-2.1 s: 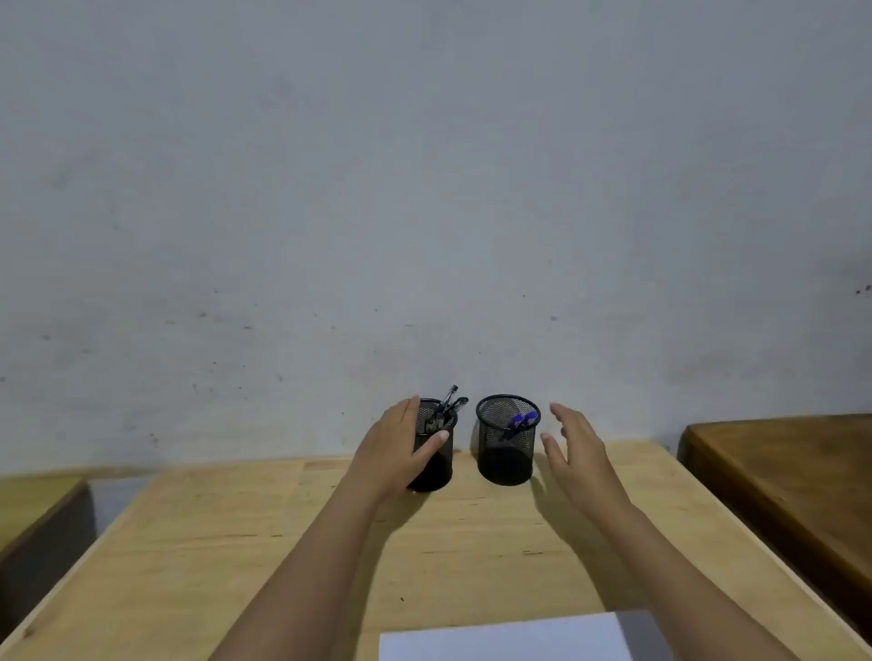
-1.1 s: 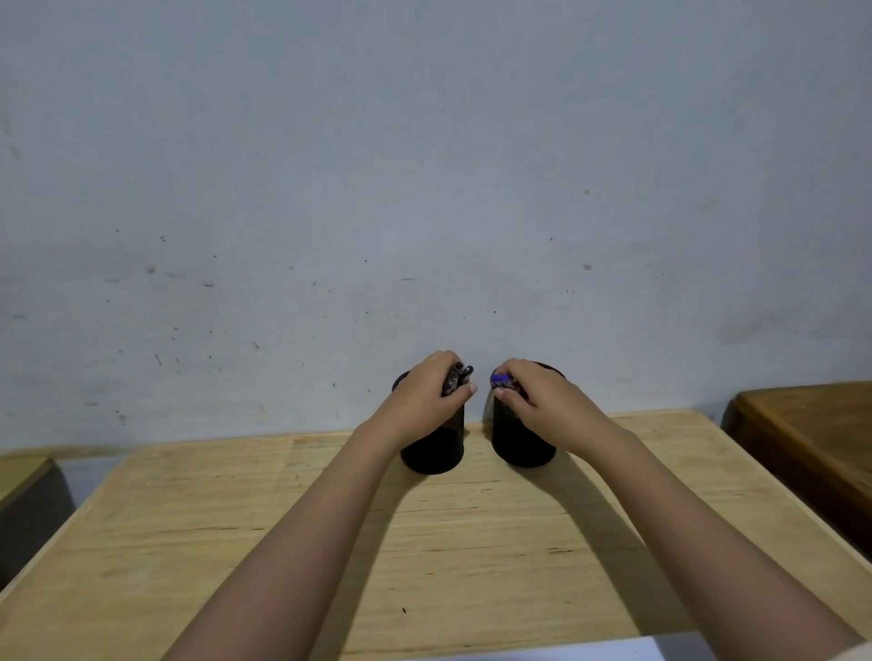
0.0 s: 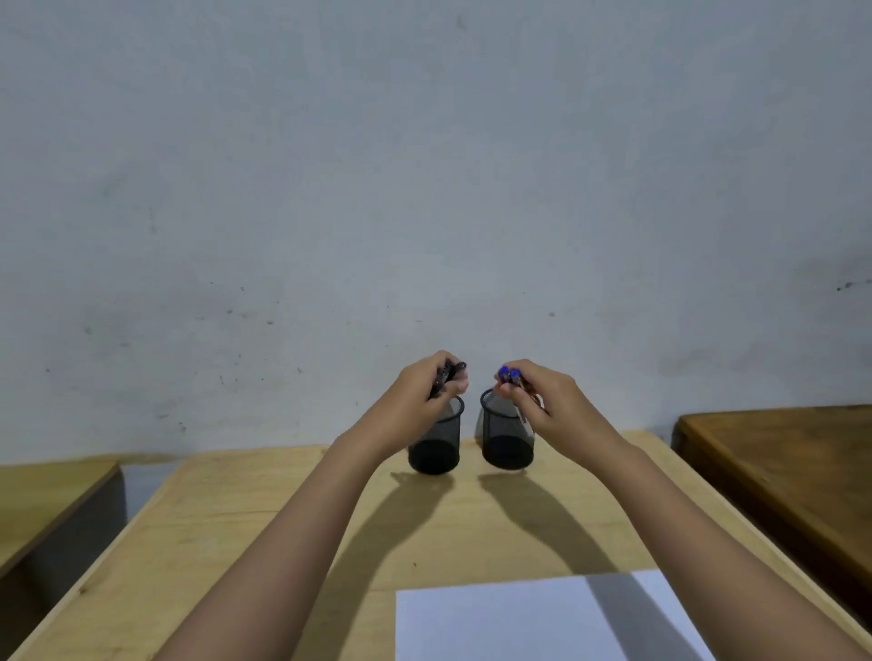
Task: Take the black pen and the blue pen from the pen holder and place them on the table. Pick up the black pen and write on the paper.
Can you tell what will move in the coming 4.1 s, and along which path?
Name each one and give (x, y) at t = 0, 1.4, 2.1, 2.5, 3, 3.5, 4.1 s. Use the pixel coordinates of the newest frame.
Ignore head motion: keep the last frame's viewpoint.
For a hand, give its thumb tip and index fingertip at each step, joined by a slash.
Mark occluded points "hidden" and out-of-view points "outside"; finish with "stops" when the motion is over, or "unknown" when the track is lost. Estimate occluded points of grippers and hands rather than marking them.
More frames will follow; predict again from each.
bunch of black pens: (446, 376) (342, 554) stops
bunch of blue pens: (511, 376) (540, 522) stops
black pen with clear barrel: hidden (381, 529) (414, 486) (416, 517) (429, 507) (562, 483) (493, 523)
clear pen cap with black clip: hidden hidden (386, 514) (350, 528) (361, 535) (232, 548) hidden
left hand: (463, 378)/(466, 377) (340, 554)/(309, 504) (330, 566)/(304, 521) (347, 530)/(355, 522) (356, 538)/(366, 529) (227, 556)/(233, 547) (348, 561)/(348, 536)
right hand: (505, 385)/(498, 386) (420, 523)/(409, 511) (401, 503)/(393, 491) (365, 539)/(367, 521) (380, 534)/(381, 514) (518, 484)/(518, 478) (431, 532)/(447, 529)

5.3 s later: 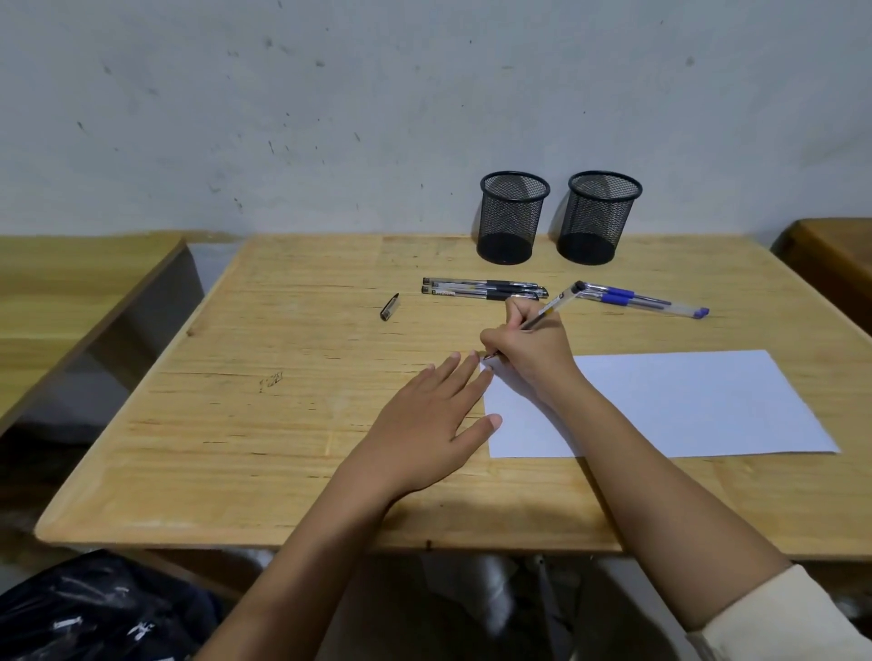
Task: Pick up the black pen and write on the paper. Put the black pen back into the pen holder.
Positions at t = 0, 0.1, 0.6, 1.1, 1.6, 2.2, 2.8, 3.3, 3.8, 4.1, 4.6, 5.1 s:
black pen with clear barrel: (538, 316) (539, 317) (549, 314) (543, 320) (546, 316) (558, 315) (613, 294) (596, 263) (569, 266) (587, 262) (593, 253) (523, 230)
clear pen cap with black clip: (390, 307) (390, 307) (390, 307) (390, 307) (390, 307) (390, 307) (390, 307) (402, 299) (470, 269) (511, 266) (533, 239) (484, 214)
left hand: (495, 411)/(494, 358) (497, 411)/(495, 358) (495, 411)/(497, 359) (496, 414)/(500, 368) (496, 414)/(500, 366) (496, 411)/(500, 362) (497, 392)/(494, 340) (405, 300)/(401, 299) (490, 283)/(480, 264) (516, 278)/(509, 261) (520, 237)/(521, 222) (475, 219)/(474, 202)
right hand: (485, 342)/(513, 337) (484, 343)/(514, 336) (494, 342)/(523, 335) (489, 345)/(518, 339) (493, 341)/(518, 339) (502, 325)/(527, 324) (565, 294)/(567, 286) (557, 262)/(551, 258) (536, 261)/(531, 259) (544, 263)/(540, 254) (555, 249)/(562, 237) (579, 243)/(579, 229)

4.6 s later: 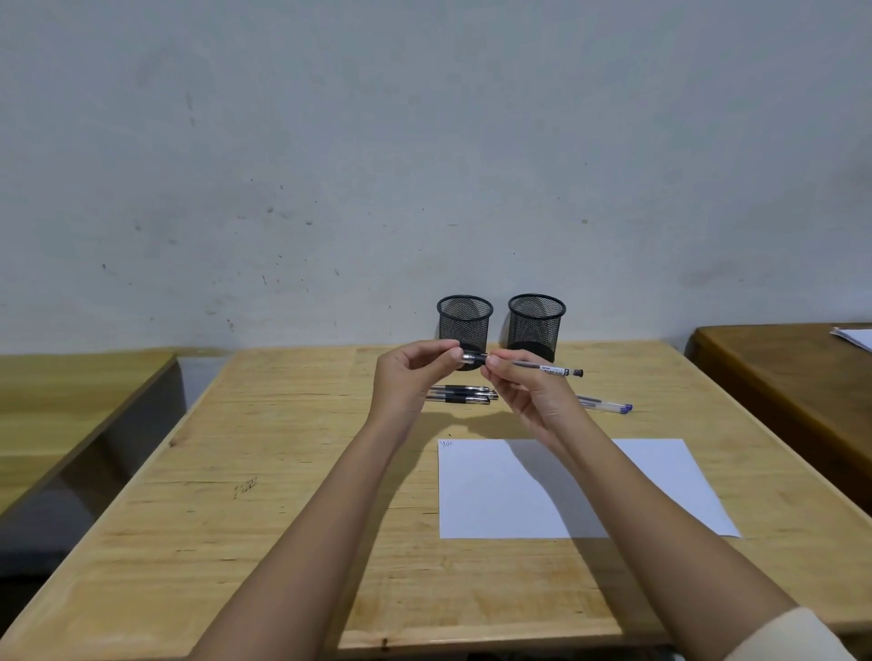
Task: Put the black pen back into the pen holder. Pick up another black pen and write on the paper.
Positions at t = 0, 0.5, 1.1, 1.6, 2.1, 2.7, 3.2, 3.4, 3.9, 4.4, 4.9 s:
black pen with clear barrel: (520, 364) (465, 346) (509, 272) (488, 278) (471, 298) (466, 327) stops
black pen with clear barrel: hidden hidden (443, 395) (443, 395) (443, 395) (443, 395) (423, 397) (417, 362) (457, 369) (469, 370) (470, 371)
clear pen cap with black clip: (467, 357) (429, 339) (521, 235) (501, 251) hidden hidden hidden hidden hidden hidden hidden
left hand: (459, 354)/(459, 344) (425, 341)/(423, 329) (449, 262)/(446, 258) (465, 321)/(443, 297) (462, 323)/(443, 298) (411, 367)/(395, 344) (385, 423)/(357, 392) (384, 423)/(356, 392) (399, 369)/(400, 362) (415, 386)/(420, 381) (412, 386)/(416, 379)
right hand: (488, 363)/(492, 354) (505, 359)/(504, 348) (488, 311)/(500, 299) (471, 290)/(473, 290) (458, 295)/(458, 299) (479, 332)/(473, 325) (443, 397)/(440, 396) (433, 380)/(429, 379) (432, 378)/(446, 365) (435, 386)/(436, 372) (435, 387)/(436, 373)

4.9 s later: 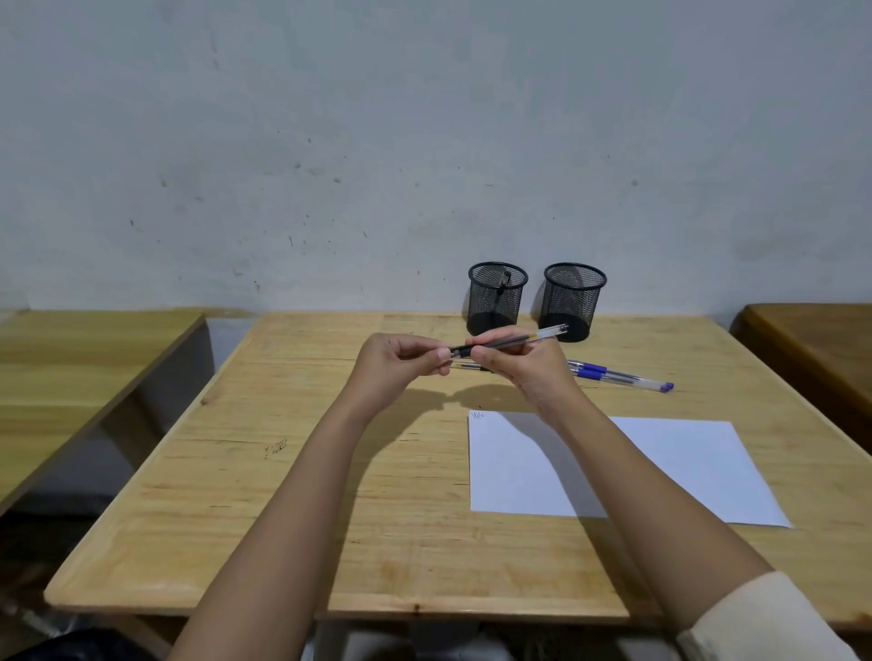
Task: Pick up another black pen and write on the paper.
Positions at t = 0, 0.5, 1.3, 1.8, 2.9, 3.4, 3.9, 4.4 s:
black pen with clear barrel: (507, 342) (520, 344) (573, 359) (541, 371) (535, 392) (529, 391) (533, 389) (537, 386)
clear pen cap with black clip: (447, 354) (459, 350) (408, 389) hidden (411, 388) stops
left hand: (445, 355)/(449, 348) (461, 353)/(468, 341) (407, 389)/(409, 385) (433, 396)/(428, 376) (481, 451)/(474, 410) stops
right hand: (470, 357)/(471, 343) (481, 357)/(482, 343) (523, 360)/(528, 362) (489, 381)/(501, 380) (492, 402)/(515, 401) stops

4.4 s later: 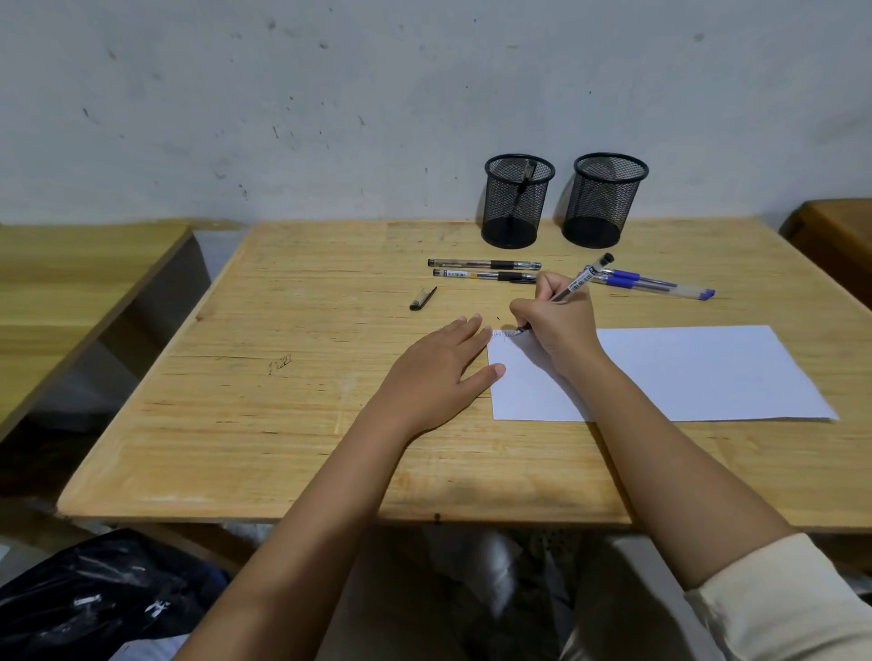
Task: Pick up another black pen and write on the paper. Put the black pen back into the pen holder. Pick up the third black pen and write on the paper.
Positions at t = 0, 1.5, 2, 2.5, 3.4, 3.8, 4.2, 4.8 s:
black pen with clear barrel: (564, 293) (588, 276) (577, 270) (589, 257) (545, 172) (622, 120) (554, 142) (525, 178)
clear pen cap with black clip: (422, 298) (440, 291) (492, 278) (517, 255) (543, 112) (687, 72) (576, 109) hidden
left hand: (500, 362)/(492, 321) (441, 289)/(439, 286) (503, 289)/(502, 272) (517, 265)/(524, 249) (541, 118)/(548, 93) (502, 174)/(479, 166) (511, 177)/(509, 159) (507, 168)/(487, 162)
right hand: (514, 309)/(536, 308) (553, 277)/(547, 273) (542, 271)/(542, 266) (557, 262)/(547, 247) (535, 245)/(546, 231) (585, 133)/(594, 127) (536, 152)/(532, 153) (547, 170)/(549, 150)

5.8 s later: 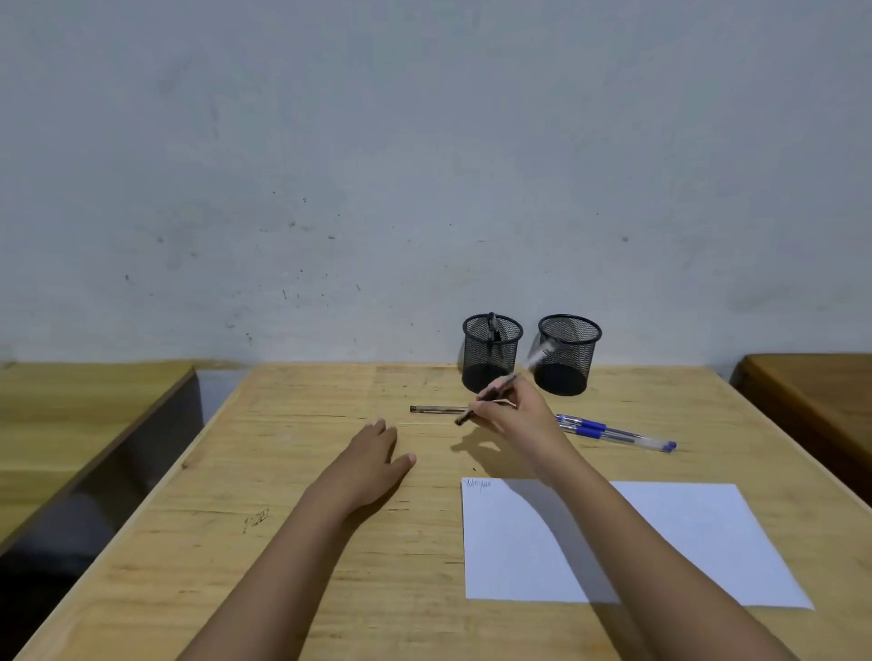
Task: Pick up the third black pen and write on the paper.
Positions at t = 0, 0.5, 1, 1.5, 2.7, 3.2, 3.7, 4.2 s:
black pen with clear barrel: (505, 383) (537, 399) (535, 407) (683, 395) (550, 456) (535, 450) stops
clear pen cap with black clip: (466, 416) (468, 407) (467, 413) (317, 425) (411, 457) stops
left hand: (413, 448)/(396, 430) (454, 411)/(463, 401) (461, 409)/(471, 405) (307, 420)/(310, 416) (482, 520)/(478, 469) stops
right hand: (474, 406)/(481, 394) (485, 417)/(494, 397) (485, 419)/(485, 400) (631, 386)/(637, 372) (500, 468)/(525, 465) (491, 467)/(512, 465) (495, 467)/(521, 466) (498, 467)/(522, 467)

